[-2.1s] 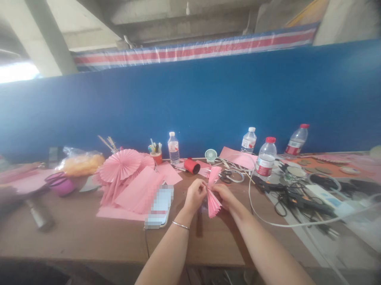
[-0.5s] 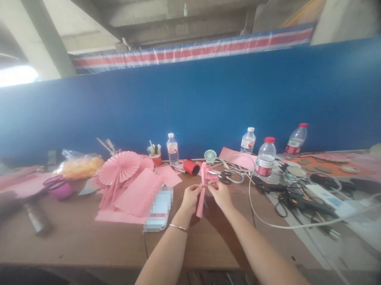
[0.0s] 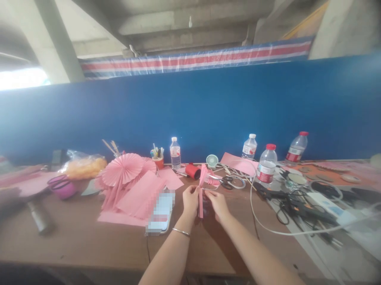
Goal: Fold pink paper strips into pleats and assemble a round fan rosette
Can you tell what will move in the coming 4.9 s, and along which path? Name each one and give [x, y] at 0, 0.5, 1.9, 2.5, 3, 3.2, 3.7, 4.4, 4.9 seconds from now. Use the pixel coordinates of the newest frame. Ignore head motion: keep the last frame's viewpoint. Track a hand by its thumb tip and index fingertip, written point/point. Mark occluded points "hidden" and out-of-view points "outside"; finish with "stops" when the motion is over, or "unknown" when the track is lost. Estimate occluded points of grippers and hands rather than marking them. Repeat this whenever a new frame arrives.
pleated pink paper strip: [201, 190] [215, 197] [202, 196] [200, 193] stops
left hand: [200, 187]/[201, 188] [205, 191]/[208, 191] [205, 204]/[208, 205] [205, 200]/[207, 200] [204, 200]/[206, 200] [204, 198]/[206, 199] [204, 197]/[205, 198] [202, 197]/[205, 198] [207, 205]/[208, 204]
right hand: [207, 191]/[203, 191] [209, 189]/[209, 193] [209, 202]/[208, 204] stops

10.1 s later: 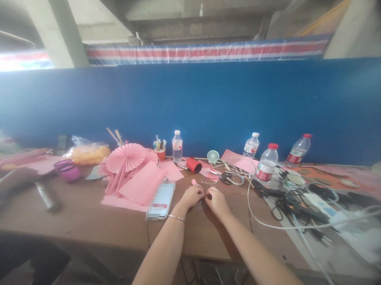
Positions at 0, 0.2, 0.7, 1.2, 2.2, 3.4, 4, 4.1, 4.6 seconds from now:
pleated pink paper strip: [198, 188] [198, 187] [198, 188] [199, 185] [204, 180] stops
left hand: [203, 194]/[204, 198] [203, 194]/[204, 198] [203, 194]/[203, 197] [203, 192]/[204, 194] [203, 181]/[204, 183] [203, 184]/[205, 186] stops
right hand: [208, 196]/[206, 199] [209, 197]/[208, 198] [207, 196]/[207, 199] [208, 192]/[207, 195] [210, 183]/[211, 184] [212, 184]/[212, 185] [212, 184]/[212, 184] stops

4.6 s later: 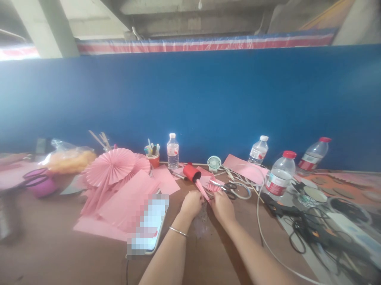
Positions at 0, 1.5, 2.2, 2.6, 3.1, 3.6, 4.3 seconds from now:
left hand: [202, 200]/[203, 202] [208, 196]/[208, 196] [205, 200]/[207, 199] [205, 198]/[207, 199] [203, 198]/[205, 199] [202, 198]/[203, 198] [205, 197]/[210, 195]

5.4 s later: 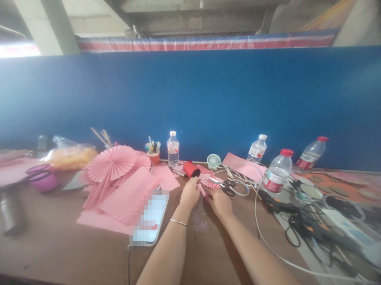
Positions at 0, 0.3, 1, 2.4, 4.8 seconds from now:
left hand: [197, 186]/[201, 179] [200, 193]/[199, 195] [204, 194]/[206, 194] [195, 187]/[200, 186] [201, 195]/[203, 194]

